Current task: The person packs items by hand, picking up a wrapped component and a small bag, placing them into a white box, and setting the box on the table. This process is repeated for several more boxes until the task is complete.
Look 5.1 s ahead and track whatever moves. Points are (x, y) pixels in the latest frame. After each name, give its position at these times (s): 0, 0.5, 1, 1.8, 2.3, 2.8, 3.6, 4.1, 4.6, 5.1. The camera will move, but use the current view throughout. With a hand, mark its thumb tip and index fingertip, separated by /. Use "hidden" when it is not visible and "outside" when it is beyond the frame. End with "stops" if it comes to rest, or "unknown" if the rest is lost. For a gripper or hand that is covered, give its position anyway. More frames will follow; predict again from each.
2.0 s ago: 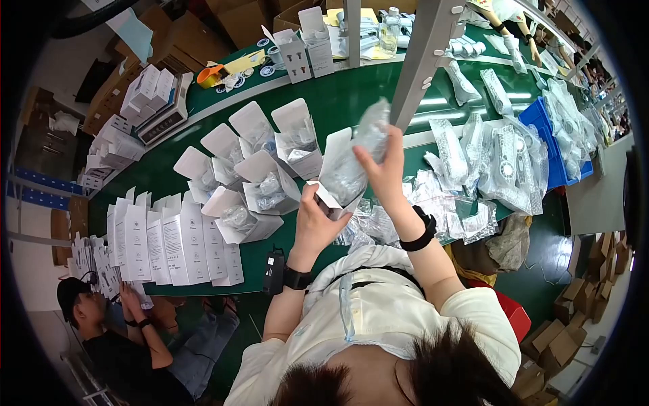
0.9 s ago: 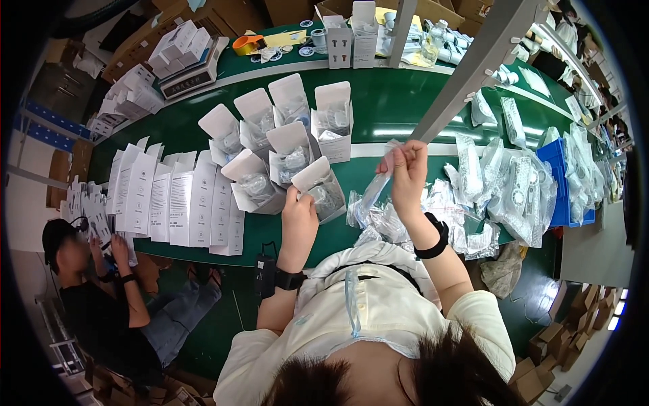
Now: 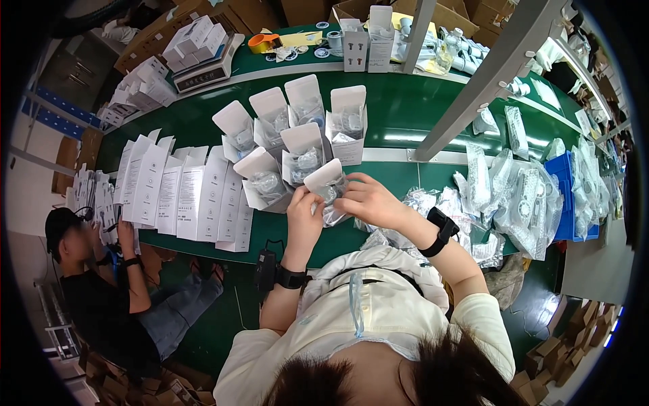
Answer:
white product box: (329, 190) (333, 197) (387, 169) (362, 163) stops
white product box: (202, 198) (202, 198) (189, 203) (379, 231) (366, 242) (407, 202) (348, 209) (345, 207) (328, 211) (321, 208)
small plastic accessory bag: (331, 199) (335, 201) (384, 174) hidden hidden hidden hidden hidden hidden hidden
bubble-wrapped component: (485, 123) (485, 123) (485, 123) (485, 123) (505, 110) (562, 185) (358, 213) (355, 210) hidden hidden
small plastic accessory bag: hidden hidden hidden hidden hidden hidden hidden (407, 210) (333, 216) (309, 210)
bubble-wrapped component: (516, 131) (516, 131) (516, 131) (516, 131) (516, 131) (516, 131) (516, 131) (516, 131) (516, 131) (470, 111)
left hand: (322, 204)/(320, 201) (194, 191)/(168, 177) (211, 236)/(139, 217) (329, 243)/(349, 217) (338, 252)/(347, 223) (401, 230)/(394, 195) (346, 234)/(327, 212) (332, 215)/(328, 207) (305, 208)/(302, 204) (264, 213)/(254, 204)
right hand: (346, 225)/(339, 208) (344, 229)/(333, 201) (374, 201)/(401, 157) (445, 112)/(448, 104) (454, 114)/(466, 113) (506, 181)/(506, 163) (459, 180)/(461, 167) (404, 199)/(427, 180) (347, 235)/(344, 225) (462, 117)/(473, 111)

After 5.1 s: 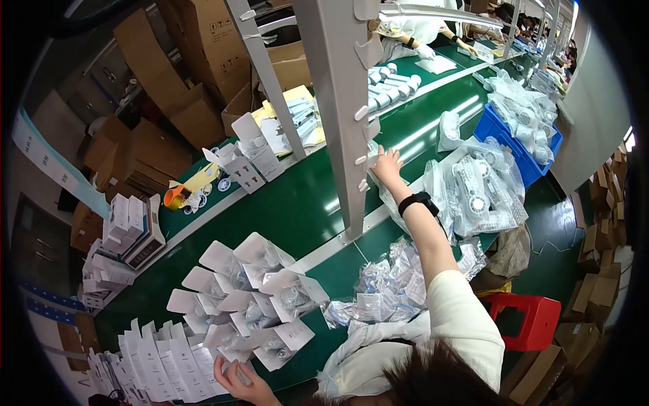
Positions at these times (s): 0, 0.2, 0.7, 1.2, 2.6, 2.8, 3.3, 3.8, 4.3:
white product box: hidden hidden (179, 355) (179, 349) (360, 303) (339, 298) (379, 330) (356, 331) (346, 307)
bubble-wrapped component: (375, 157) (381, 167) (405, 204) (403, 251) (387, 279) (372, 309) (372, 343) (352, 347) (345, 332)
left hand: (244, 363)/(233, 360) (223, 363)/(212, 362) (172, 362)/(151, 363) (184, 355)/(159, 346) (370, 325)/(339, 305) (366, 326)/(329, 320) (379, 349)/(360, 343) (360, 352)/(340, 346) (357, 326)/(338, 319)
right hand: (376, 161)/(383, 148) (373, 173)/(380, 152) (409, 197)/(400, 169) (401, 241)/(393, 209) (402, 255)/(412, 225) (394, 295)/(414, 266) (400, 284)/(391, 275) (349, 300)/(346, 294) (409, 253)/(413, 238)

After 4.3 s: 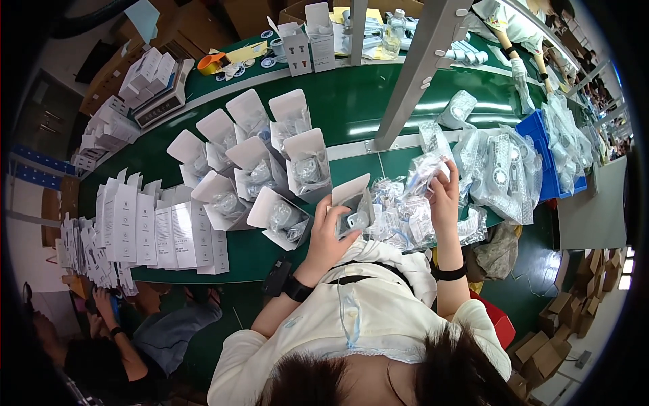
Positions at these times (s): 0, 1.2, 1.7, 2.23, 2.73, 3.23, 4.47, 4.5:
white product box: (192, 159) (192, 159) (192, 159) (192, 159) (192, 159) (201, 169) (187, 141) (187, 139)
white product box: (220, 138) (220, 138) (220, 138) (220, 138) (220, 138) (225, 144) (203, 108) (204, 106)
white product box: (291, 118) (291, 118) (291, 118) (291, 118) (291, 118) (294, 127) (262, 85) (262, 85)
white product box: (280, 219) (280, 219) (282, 218) (254, 221) (242, 224) stops
white product box: (353, 207) (346, 208) (381, 183) (320, 172) (375, 138) (312, 82) stops
small plastic accessory bag: (426, 173) (352, 214) (390, 184) (324, 179) (387, 137) (313, 90) hidden hidden
left hand: (356, 231)/(342, 214) (289, 255)/(268, 242) (300, 238)/(279, 228) (265, 247)/(256, 246) (201, 265)/(190, 243) (212, 138)/(210, 130) (185, 104)/(181, 106) (182, 102)/(179, 103)
right hand: (431, 178)/(439, 166) (368, 230)/(357, 203) (378, 215)/(385, 189) (324, 205)/(333, 165) (363, 172)/(367, 161) (315, 117)/(346, 92) (381, 147)/(379, 136) (393, 148)/(391, 137)

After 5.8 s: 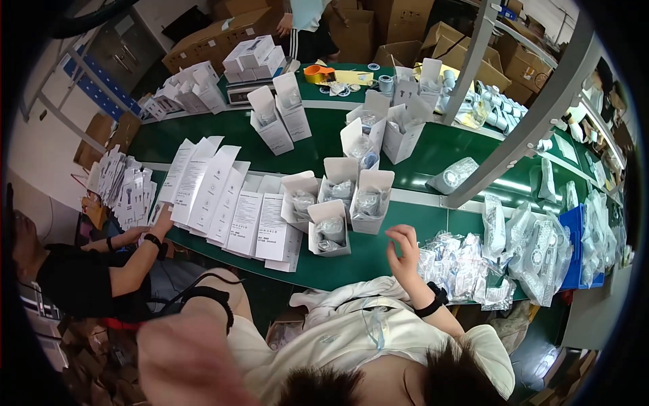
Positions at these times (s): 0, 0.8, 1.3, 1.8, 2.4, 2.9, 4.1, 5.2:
white product box: (360, 147) (360, 147) (360, 147) (360, 147) (365, 152) (447, 104) (404, 114) (404, 114)
white product box: (338, 183) (338, 183) (338, 183) (338, 183) (338, 183) (338, 183) (468, 129) (454, 138)
white product box: (300, 200) (300, 200) (300, 200) (300, 200) (300, 200) (300, 200) (369, 127) (353, 128)
white product box: (371, 202) (370, 200) (410, 206) (417, 119) (359, 113) stops
white product box: (329, 229) (329, 227) (335, 233) (235, 212) (270, 121) (252, 126) stops
white product box: hidden hidden hidden hidden hidden hidden (301, 213) (365, 204)
left hand: outside (339, 255)/(331, 250) (342, 255)/(313, 230) (251, 261)/(227, 206) (283, 136)/(256, 128) (292, 152)/(291, 148) (357, 120)/(358, 108) (357, 232)/(337, 193)
right hand: (390, 242)/(389, 232) (363, 229)/(386, 190) (393, 232)/(409, 205) (404, 135)/(432, 126) (363, 188)/(382, 159) (444, 115)/(464, 120) (472, 128)/(494, 143) (370, 213)/(365, 193)

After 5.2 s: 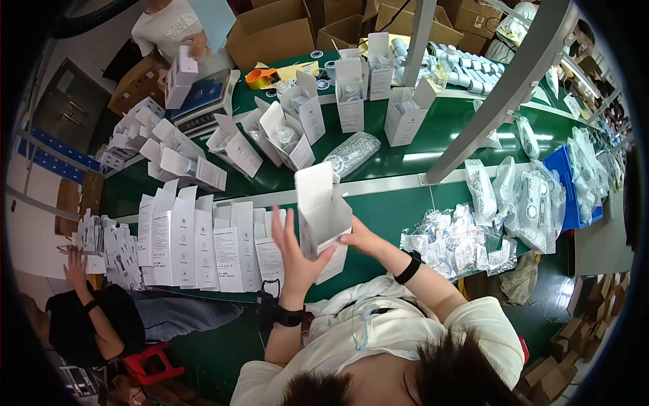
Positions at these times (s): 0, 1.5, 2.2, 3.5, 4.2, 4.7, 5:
white product box: (323, 218) (366, 211) (376, 214) (392, 203) (405, 130) (397, 135) (397, 135)
white product box: (270, 254) (270, 254) (270, 254) (270, 254) (322, 259) (348, 225) (354, 223)
bubble-wrapped component: (352, 154) (365, 217) (373, 219) hidden hidden hidden hidden
small plastic accessory bag: hidden hidden (444, 206) (382, 216) (394, 141) (389, 147) (389, 147)
bubble-wrapped component: hidden hidden (470, 121) (470, 121) (470, 121) (448, 138) (427, 131)
left hand: (327, 245)/(291, 212) (362, 241)/(337, 224) (354, 224)/(350, 221) (367, 221)/(365, 216) (334, 257)/(311, 227) (353, 231)/(310, 209) (361, 232)/(325, 202)
right hand: (336, 219)/(326, 197) (420, 210)/(424, 193) (454, 181)/(454, 180) (388, 243)/(378, 227) (388, 160)/(409, 125) (440, 135)/(447, 121) (422, 136)/(438, 117)

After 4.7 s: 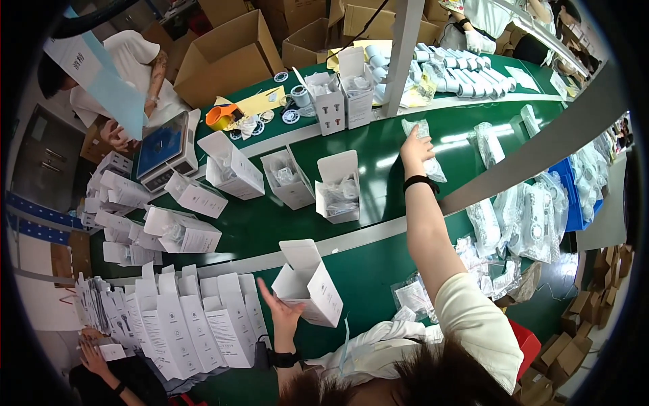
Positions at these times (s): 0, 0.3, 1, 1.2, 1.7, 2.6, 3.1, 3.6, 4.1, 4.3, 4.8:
white product box: (307, 284) (313, 284) (356, 289) (359, 280) (349, 283) (346, 284) (352, 258) (384, 175) (373, 181) stops
white product box: (230, 327) (230, 327) (230, 327) (230, 327) (230, 327) (230, 327) (230, 315) (345, 284) (360, 286) (363, 281) (391, 260)
bubble-wrapped component: (424, 150) (387, 163) (455, 320) (450, 304) (381, 317) hidden hidden hidden hidden hidden hidden
small plastic accessory bag: hidden hidden hidden hidden (452, 263) (355, 305) (358, 272) (384, 179) (375, 188) stops
bubble-wrapped component: (489, 144) (489, 144) (489, 144) (489, 144) (489, 144) (489, 144) (489, 144) (489, 144) (489, 144) (449, 165) (469, 251)
left hand: (306, 305)/(260, 278) (313, 307)/(275, 268) (368, 291)/(331, 276) (364, 292)/(340, 287) (356, 304)/(324, 287) (339, 282)/(335, 279) (242, 318)/(214, 301) (352, 285)/(324, 270) (363, 286)/(347, 263) (366, 283)/(346, 256) (400, 287)/(380, 267)
right hand: (416, 141)/(423, 121) (388, 156)/(407, 126) (376, 276)/(401, 254) (386, 267)/(400, 233) (440, 258)/(438, 243) (359, 298)/(346, 292) (357, 287)/(355, 233) (380, 193)/(398, 153) (467, 161)/(473, 153) (450, 162)/(458, 146) (463, 236)/(481, 220)

